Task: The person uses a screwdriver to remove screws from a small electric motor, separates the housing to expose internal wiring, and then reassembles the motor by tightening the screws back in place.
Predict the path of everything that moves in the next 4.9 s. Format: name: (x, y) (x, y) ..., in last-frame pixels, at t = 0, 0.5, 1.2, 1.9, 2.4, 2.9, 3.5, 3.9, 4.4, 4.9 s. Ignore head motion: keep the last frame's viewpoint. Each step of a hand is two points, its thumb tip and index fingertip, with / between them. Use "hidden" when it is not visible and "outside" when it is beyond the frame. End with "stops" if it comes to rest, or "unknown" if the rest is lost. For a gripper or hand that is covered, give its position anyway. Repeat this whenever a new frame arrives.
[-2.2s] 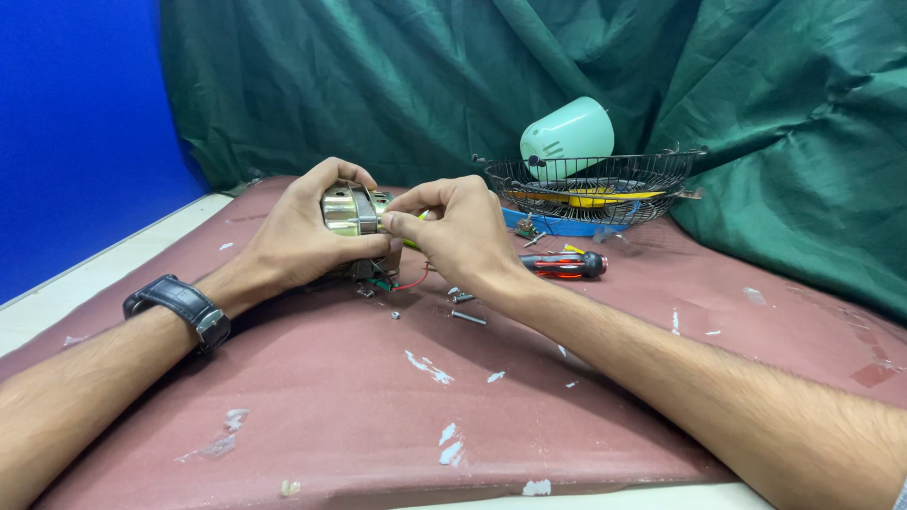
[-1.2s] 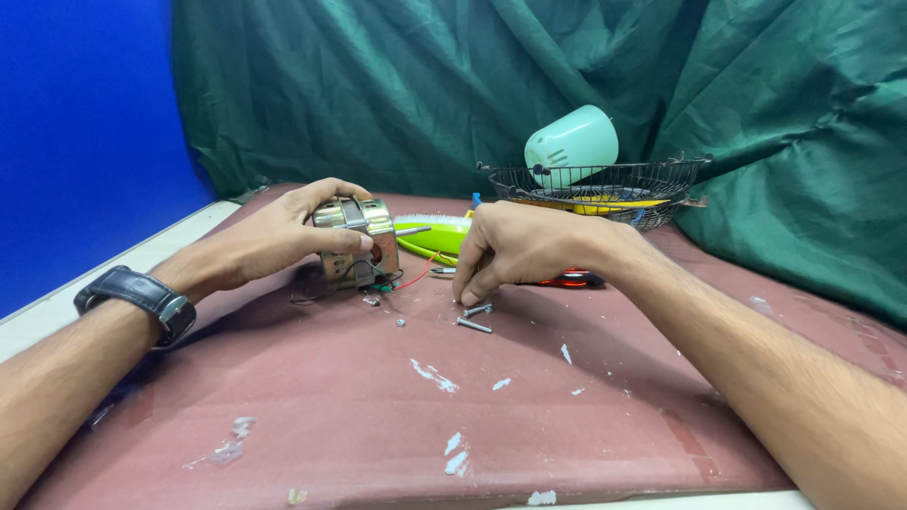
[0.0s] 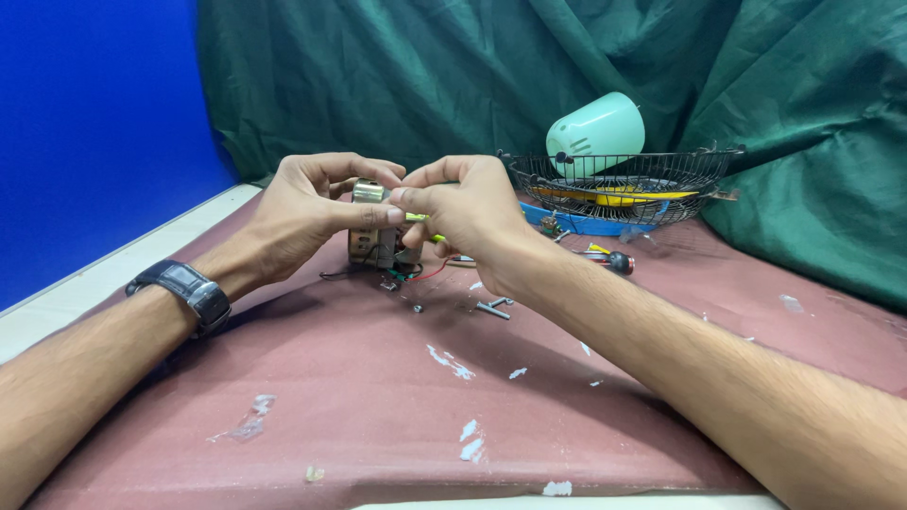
left hand: (389, 216)/(394, 189) (382, 199)/(389, 190) (371, 184)/(374, 182) (333, 206)/(337, 191) (349, 209)/(354, 189) (359, 211)/(359, 193) (371, 213)/(368, 197) (370, 214)/(373, 193) (376, 214)/(372, 189) (372, 215)/(365, 198)
right hand: (397, 195)/(402, 195) (400, 191)/(405, 199) (394, 207)/(389, 192) (397, 208)/(391, 190) (398, 207)/(392, 188) (398, 205)/(392, 186) (393, 208)/(387, 191) (393, 208)/(388, 194) (393, 206)/(387, 192) (498, 228)/(499, 220)

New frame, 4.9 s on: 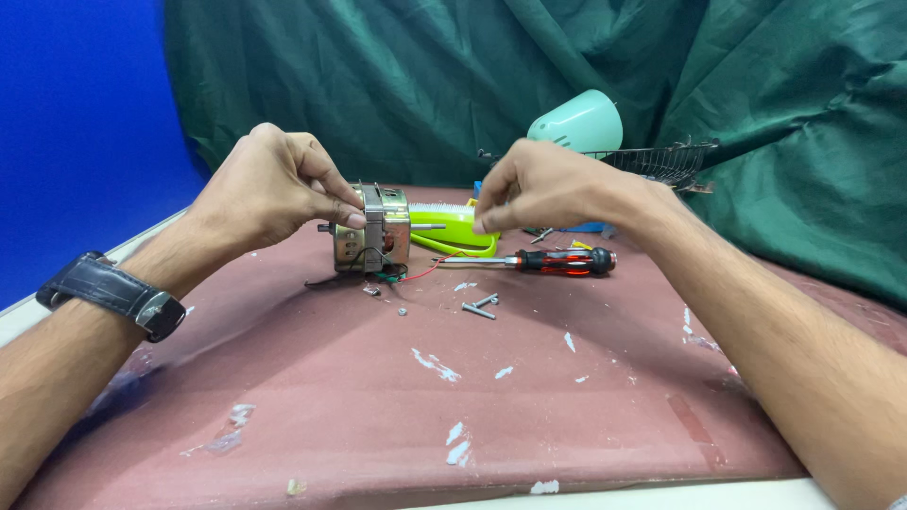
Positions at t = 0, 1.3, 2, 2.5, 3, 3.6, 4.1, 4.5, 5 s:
screwdriver with red and black handle: (524, 261) (581, 219) (494, 205) (490, 214) (487, 218) (483, 205) (480, 202) (482, 210) (481, 215)
left hand: (355, 221)/(347, 204) (329, 206)/(337, 195) (341, 213)/(351, 198) (341, 216)/(353, 199) (340, 214)/(350, 199) (342, 208)/(347, 192) (349, 212)/(350, 192) (355, 209)/(352, 190) (349, 200)/(340, 190)
right hand: (483, 233)/(484, 224) (587, 238)/(553, 230) (497, 224)/(471, 202) (499, 230)/(470, 210) (495, 228)/(471, 213) (481, 210)/(473, 204) (485, 215)/(481, 199) (481, 240)/(483, 209) (480, 245)/(480, 216)

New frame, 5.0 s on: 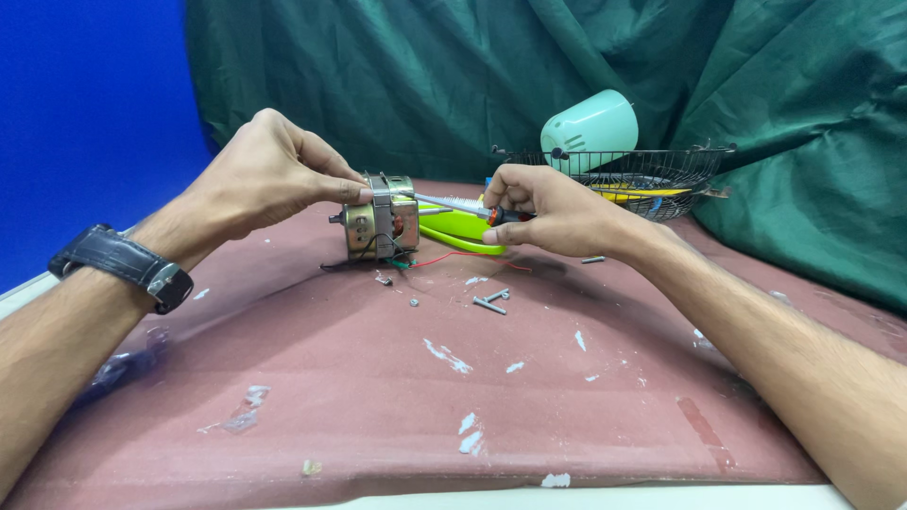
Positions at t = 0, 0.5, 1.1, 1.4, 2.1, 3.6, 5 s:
right hand: (488, 244)/(489, 215) (489, 242)/(488, 216) (490, 233)/(482, 214) (489, 231)/(479, 211) (492, 235)/(479, 210) (497, 214)/(490, 189) (494, 217)/(494, 194)

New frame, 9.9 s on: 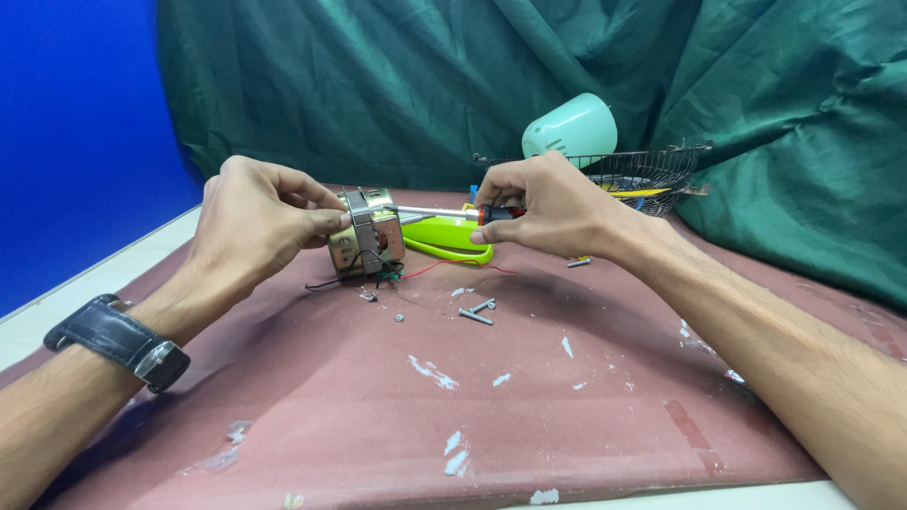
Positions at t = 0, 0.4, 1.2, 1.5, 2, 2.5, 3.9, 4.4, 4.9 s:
left hand: (336, 218)/(331, 207) (338, 218)/(332, 208) (337, 218)/(335, 207) (335, 218)/(331, 205) (335, 218)/(335, 207) (338, 217)/(333, 208) (336, 218)/(338, 206) (332, 220)/(338, 207) (319, 202)/(317, 201)
right hand: (476, 243)/(480, 210) (480, 224)/(474, 200) (481, 242)/(473, 205) (478, 224)/(467, 197) (476, 208)/(473, 191) (475, 232)/(486, 196) (476, 221)/(463, 195) (478, 230)/(459, 204) (476, 234)/(459, 207)

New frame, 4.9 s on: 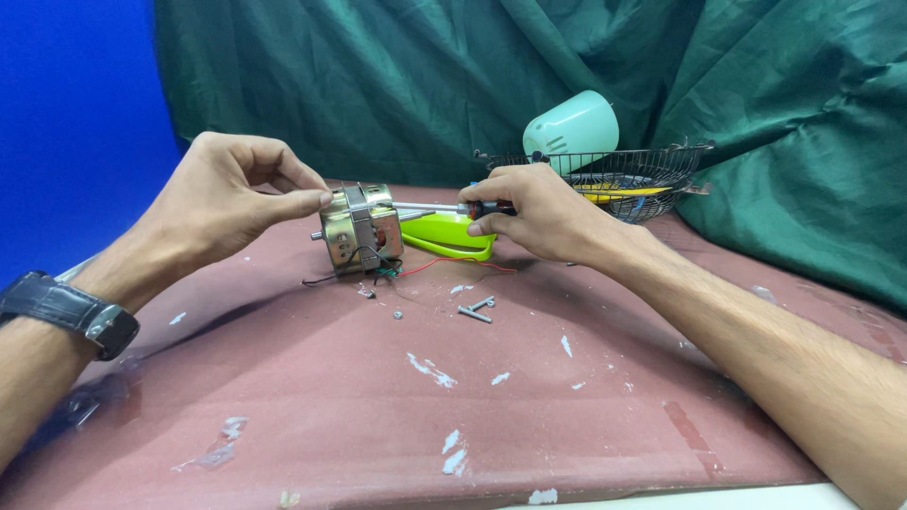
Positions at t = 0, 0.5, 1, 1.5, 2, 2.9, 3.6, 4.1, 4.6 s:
left hand: (321, 197)/(318, 197) (331, 205)/(333, 195) (330, 208)/(325, 193) (343, 206)/(324, 187) (337, 206)/(332, 185) (335, 210)/(325, 191) (347, 211)/(324, 208) stops

